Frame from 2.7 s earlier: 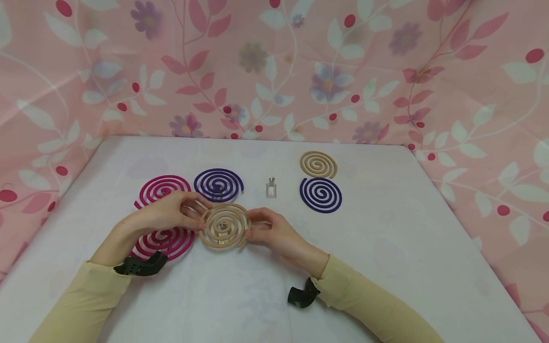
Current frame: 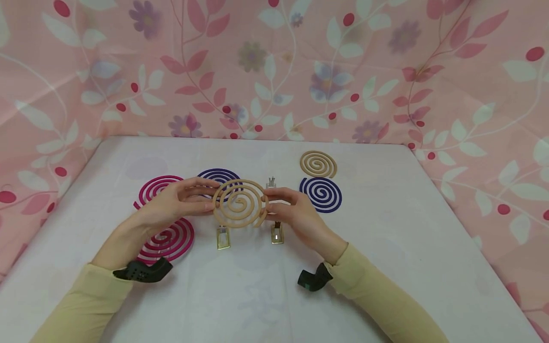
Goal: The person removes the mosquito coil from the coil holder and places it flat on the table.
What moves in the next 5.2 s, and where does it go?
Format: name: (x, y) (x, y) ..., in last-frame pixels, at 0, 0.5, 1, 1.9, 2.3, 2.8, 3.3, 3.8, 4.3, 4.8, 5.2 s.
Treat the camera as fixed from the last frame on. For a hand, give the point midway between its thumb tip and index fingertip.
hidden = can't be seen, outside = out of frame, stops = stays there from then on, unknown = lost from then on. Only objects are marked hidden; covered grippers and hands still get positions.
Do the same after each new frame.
tan mosquito coil: (239, 203) (254, 199) (294, 205) (327, 200) (328, 206) (330, 217) (331, 229) (330, 235) stops
left hand: (213, 197) (228, 195) (268, 199) (305, 195) (305, 201) (309, 211) (313, 221) (314, 222) (312, 223) (309, 220) (309, 219)
right hand: (263, 200) (278, 194) (316, 196) (348, 194) (348, 198) (348, 205) (347, 218) stops

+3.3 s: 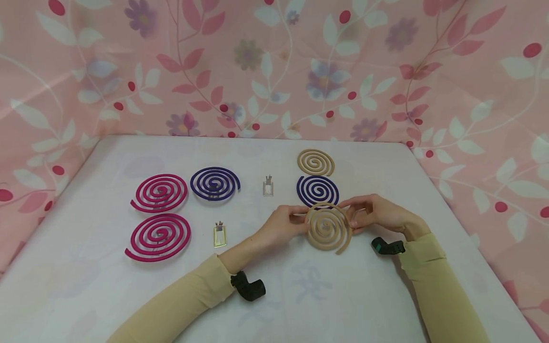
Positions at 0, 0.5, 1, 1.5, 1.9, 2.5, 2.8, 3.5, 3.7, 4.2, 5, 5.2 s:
left hand: (309, 219) (310, 220) (308, 221) (306, 218) (305, 217) (257, 154) (226, 133) (168, 117) (162, 121) (168, 127) (180, 143) (183, 149)
right hand: (344, 216) (346, 220) (344, 219) (342, 219) (343, 218) (357, 172) (356, 168) (325, 137) (301, 117) (273, 120) (243, 152) (240, 161)

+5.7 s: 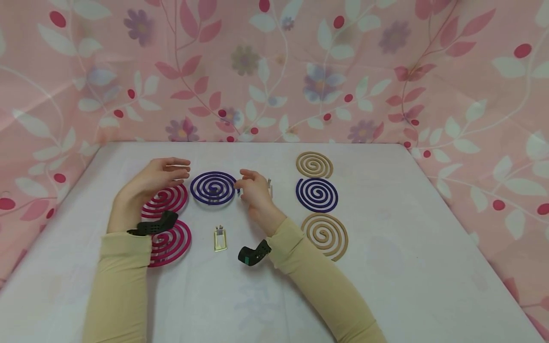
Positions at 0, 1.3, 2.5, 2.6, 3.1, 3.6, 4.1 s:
purple mosquito coil: (214, 188) (214, 186) (222, 164) (222, 162) (228, 156) (239, 147) (259, 141)
left hand: (185, 167) (192, 175) (193, 154) (195, 153) (200, 148) (210, 141) (230, 139)
right hand: (235, 177) (232, 186) (246, 159) (248, 158) (253, 152) (266, 144) (285, 135)

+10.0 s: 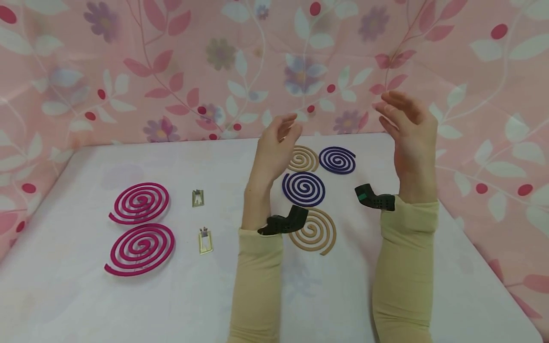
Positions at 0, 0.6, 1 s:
left hand: (298, 119) (288, 109) (258, 118)
right hand: (387, 97) (369, 92) (336, 101)

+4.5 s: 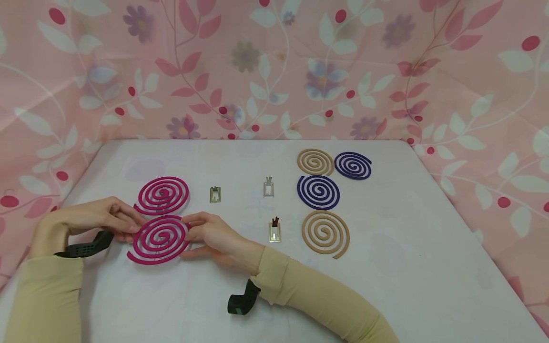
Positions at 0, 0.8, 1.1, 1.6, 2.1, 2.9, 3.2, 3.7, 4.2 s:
magenta mosquito coil: (160, 238) (162, 239) (162, 237) (161, 237) (170, 212) (191, 185) (197, 181) (231, 187) (263, 189)
left hand: (136, 229) (133, 230) (133, 230) (132, 228) (141, 203) (164, 180) (170, 174) (205, 181) (237, 181)
right hand: (178, 230) (178, 227) (180, 224) (180, 222) (194, 199) (214, 176) (220, 172) (255, 175) (284, 181)

